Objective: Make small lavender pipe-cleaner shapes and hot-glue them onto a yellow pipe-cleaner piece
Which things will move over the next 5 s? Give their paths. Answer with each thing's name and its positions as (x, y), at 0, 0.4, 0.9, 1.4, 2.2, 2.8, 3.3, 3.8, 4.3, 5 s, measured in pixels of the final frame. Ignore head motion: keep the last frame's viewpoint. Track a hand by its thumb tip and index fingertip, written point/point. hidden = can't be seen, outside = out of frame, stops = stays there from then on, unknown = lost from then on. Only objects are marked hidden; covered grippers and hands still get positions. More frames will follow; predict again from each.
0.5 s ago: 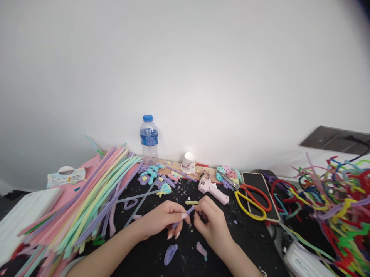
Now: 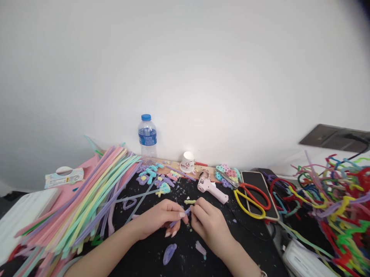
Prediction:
short lavender pipe cleaner: (187, 212) (187, 210) (188, 211) (189, 217) (187, 216) (188, 213) (187, 209) (180, 205) (180, 201) (193, 195)
left hand: (186, 214)/(187, 224) (187, 212)/(187, 223) (188, 214)/(188, 225) (189, 219)/(188, 230) (189, 218)/(188, 229) (188, 215)/(188, 226) (187, 211)/(187, 221) (184, 200)/(186, 210) (187, 204)/(182, 207) (180, 192)/(181, 189)
right hand: (193, 213)/(192, 221) (197, 210)/(188, 207) (201, 200)/(196, 210) (193, 207)/(195, 225) (192, 212)/(195, 223) (201, 199)/(201, 213) (202, 198)/(207, 212) (201, 199)/(205, 213) (197, 204)/(190, 206) (194, 202)/(193, 206)

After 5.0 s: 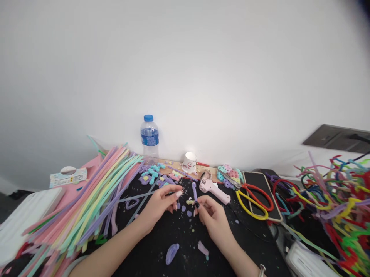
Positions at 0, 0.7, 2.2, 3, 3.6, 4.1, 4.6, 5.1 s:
short lavender pipe cleaner: (195, 195) (185, 200) (192, 200) (191, 199) (189, 204) (189, 202) (190, 204) (187, 200)
pink hot glue gun: (213, 189) (213, 189) (213, 189) (213, 189) (213, 189) (213, 189) (213, 188) (223, 181)
left hand: (182, 192)/(183, 190) (179, 191)/(179, 197) (180, 191)/(185, 198) (184, 197)/(183, 194) (184, 202)/(184, 203) (183, 197)/(184, 193) (182, 197)/(182, 196) (180, 194)/(178, 192)
right hand: (196, 203)/(195, 206) (193, 211)/(184, 209) (201, 201)/(202, 211) (201, 203)/(194, 211) (199, 205)/(195, 217) (200, 204)/(194, 212) (214, 195)/(214, 182) (217, 189)/(216, 183)

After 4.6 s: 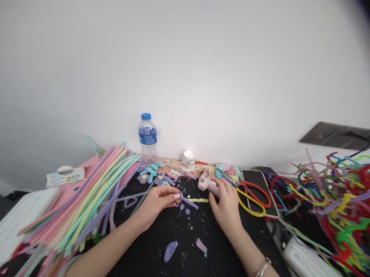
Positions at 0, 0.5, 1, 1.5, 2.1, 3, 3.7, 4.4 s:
pink hot glue gun: (211, 185) (221, 179) (209, 195) (208, 194) (209, 194) (209, 194) (209, 194) (211, 185)
right hand: (212, 193)/(212, 180) (215, 187)/(215, 181) (203, 202)/(206, 205) (202, 202)/(207, 209) (202, 201)/(210, 211) (202, 201)/(212, 213) (202, 201)/(211, 212) (213, 193)/(211, 183)

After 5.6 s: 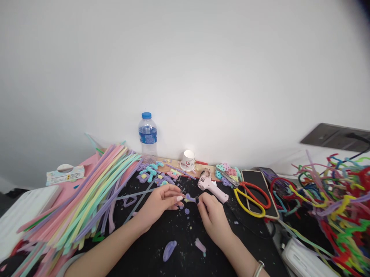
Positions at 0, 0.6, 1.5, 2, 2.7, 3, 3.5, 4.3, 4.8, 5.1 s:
short lavender pipe cleaner: (190, 199) (186, 199) (185, 202) (185, 202) (187, 218) (186, 223) (190, 201) (188, 207) (188, 208) (183, 189)
left hand: (181, 196)/(180, 192) (183, 198)/(180, 197) (182, 197)/(180, 195) (181, 198)/(178, 195) (185, 221)/(180, 210) (184, 227)/(181, 213) (182, 199)/(183, 197) (185, 205)/(185, 213) (185, 207)/(184, 216) (179, 192)/(179, 201)
right hand: (200, 201)/(200, 209) (196, 204)/(195, 212) (190, 211)/(190, 216) (194, 209)/(191, 213) (193, 210)/(191, 219) (189, 213)/(189, 221) (199, 201)/(195, 205) (197, 204)/(190, 207) (198, 202)/(193, 198) (235, 189)/(236, 176)

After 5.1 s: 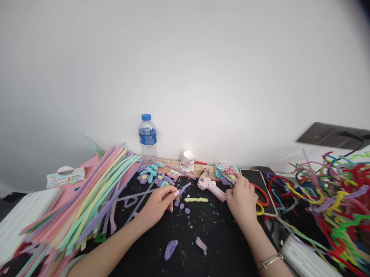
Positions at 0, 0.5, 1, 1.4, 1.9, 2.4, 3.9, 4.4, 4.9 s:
short lavender pipe cleaner: (183, 189) (179, 185) (175, 179) (173, 176) (171, 175) (173, 179) (177, 187) (181, 196) (187, 207)
red and yellow scissors: (243, 190) (238, 190) (220, 184) (200, 199) (193, 206) (192, 206) (238, 182) (238, 187) (238, 187)
left hand: (179, 191)/(179, 200) (176, 188)/(177, 196) (172, 182)/(174, 188) (171, 180)/(172, 185) (169, 180)/(169, 186) (173, 183)/(171, 192) (176, 187)/(177, 194) (181, 195)/(181, 201) (186, 204)/(186, 213)
right hand: (234, 188)/(235, 175) (241, 191)/(246, 184) (220, 189)/(226, 181) (200, 208)/(204, 204) (195, 216)/(200, 214) (193, 214)/(199, 214) (239, 186)/(241, 180) (223, 186)/(221, 176) (192, 208)/(185, 203)

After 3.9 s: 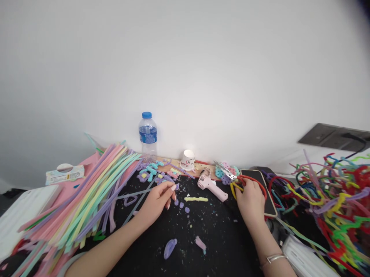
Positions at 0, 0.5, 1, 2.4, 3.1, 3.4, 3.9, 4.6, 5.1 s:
short lavender pipe cleaner: (177, 186) (181, 196) (187, 206) hidden hidden (186, 202) (184, 201) (177, 188) (187, 214)
left hand: (176, 186)/(177, 193) (181, 194)/(181, 200) (186, 203)/(186, 212) (171, 184)/(165, 196) (180, 193)/(180, 199) (185, 201)/(185, 208) (183, 198)/(181, 206) (177, 187)/(175, 194) (184, 214)/(185, 219)
right hand: (240, 186)/(242, 180) (224, 186)/(222, 176) (192, 207)/(185, 202) (205, 214)/(188, 204) (193, 210)/(185, 199) (191, 211)/(182, 195) (193, 211)/(183, 197) (201, 198)/(207, 206) (210, 189)/(210, 200)

